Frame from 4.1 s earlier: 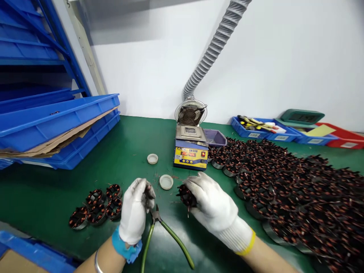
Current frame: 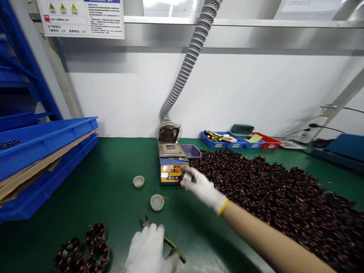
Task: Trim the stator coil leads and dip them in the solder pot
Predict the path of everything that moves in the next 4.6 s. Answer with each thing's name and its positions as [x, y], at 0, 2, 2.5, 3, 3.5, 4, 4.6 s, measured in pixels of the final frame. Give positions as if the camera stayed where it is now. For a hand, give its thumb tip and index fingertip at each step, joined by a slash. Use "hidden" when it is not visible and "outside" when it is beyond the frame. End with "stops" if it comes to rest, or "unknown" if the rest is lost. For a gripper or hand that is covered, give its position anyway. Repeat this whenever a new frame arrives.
black stator with copper coils: hidden [166, 245] [158, 227] [164, 225] [172, 215] [174, 213] [171, 197]
left hand: [170, 250]/[165, 237] [144, 206]/[159, 220] [160, 224]/[150, 202] [146, 216]/[152, 214] [150, 209]/[145, 230] [144, 205]/[142, 229] [135, 201]/[137, 216]

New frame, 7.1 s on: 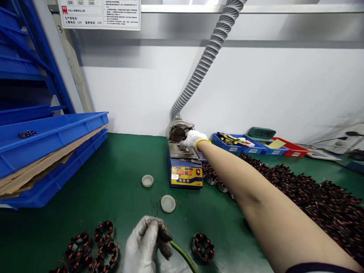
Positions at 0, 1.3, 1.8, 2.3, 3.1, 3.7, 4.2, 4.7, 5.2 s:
black stator with copper coils: [183, 136] [198, 250] stops
black stator with copper coils: hidden [252, 225] [165, 225] [163, 231] [192, 254] [198, 252] [191, 242] [192, 223] [189, 226]
left hand: [161, 214]/[161, 227] [170, 220]/[164, 222] [156, 212]/[171, 226] [157, 214]/[164, 223] [177, 221]/[186, 239] unknown
right hand: [181, 139]/[187, 138] [257, 229]/[241, 209] [191, 211]/[177, 190] [191, 250]/[197, 265] [208, 243]/[214, 261] [215, 245]/[225, 262] [200, 251]/[175, 225] [197, 226]/[183, 207] [200, 223]/[179, 210]

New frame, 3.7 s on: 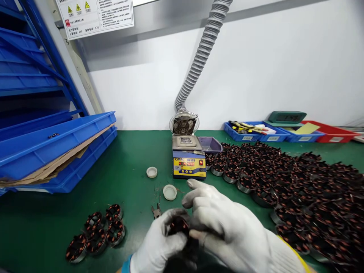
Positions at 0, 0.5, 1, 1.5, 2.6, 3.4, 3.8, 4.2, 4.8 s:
black stator with copper coils: [179, 227] [179, 222] [180, 206] [178, 209] [176, 184] [172, 182] [172, 173] [189, 129] [189, 130]
right hand: [194, 222]/[200, 236] [190, 231]/[166, 207] [187, 209]/[171, 191] [189, 207]/[168, 195] [180, 183]/[174, 182] [174, 181]/[175, 183] [176, 174]/[175, 177] [189, 134]/[187, 132] [186, 135]/[189, 129]

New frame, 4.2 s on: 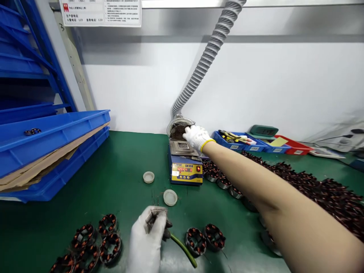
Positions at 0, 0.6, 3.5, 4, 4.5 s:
black stator with copper coils: hidden hidden [152, 220] [185, 241] [181, 233]
left hand: [168, 207]/[168, 217] [175, 212]/[172, 222] [140, 207]/[154, 217] [178, 217]/[182, 235] [189, 230]/[182, 217]
right hand: [189, 140]/[187, 137] [185, 141]/[188, 135] [183, 232]/[180, 224] [194, 217]/[195, 225] [197, 218]/[200, 229]

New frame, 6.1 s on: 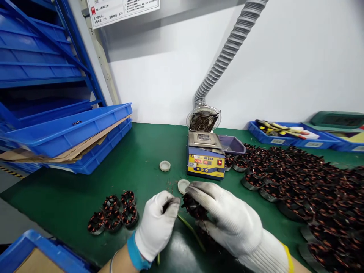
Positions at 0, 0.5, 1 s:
black stator with copper coils: [195, 205] [197, 183] [190, 179]
left hand: [175, 198]/[172, 208] [189, 212]/[182, 222] [216, 269]/[199, 260]
right hand: [210, 212]/[187, 190] [204, 190]/[192, 176] [195, 187]/[185, 173]

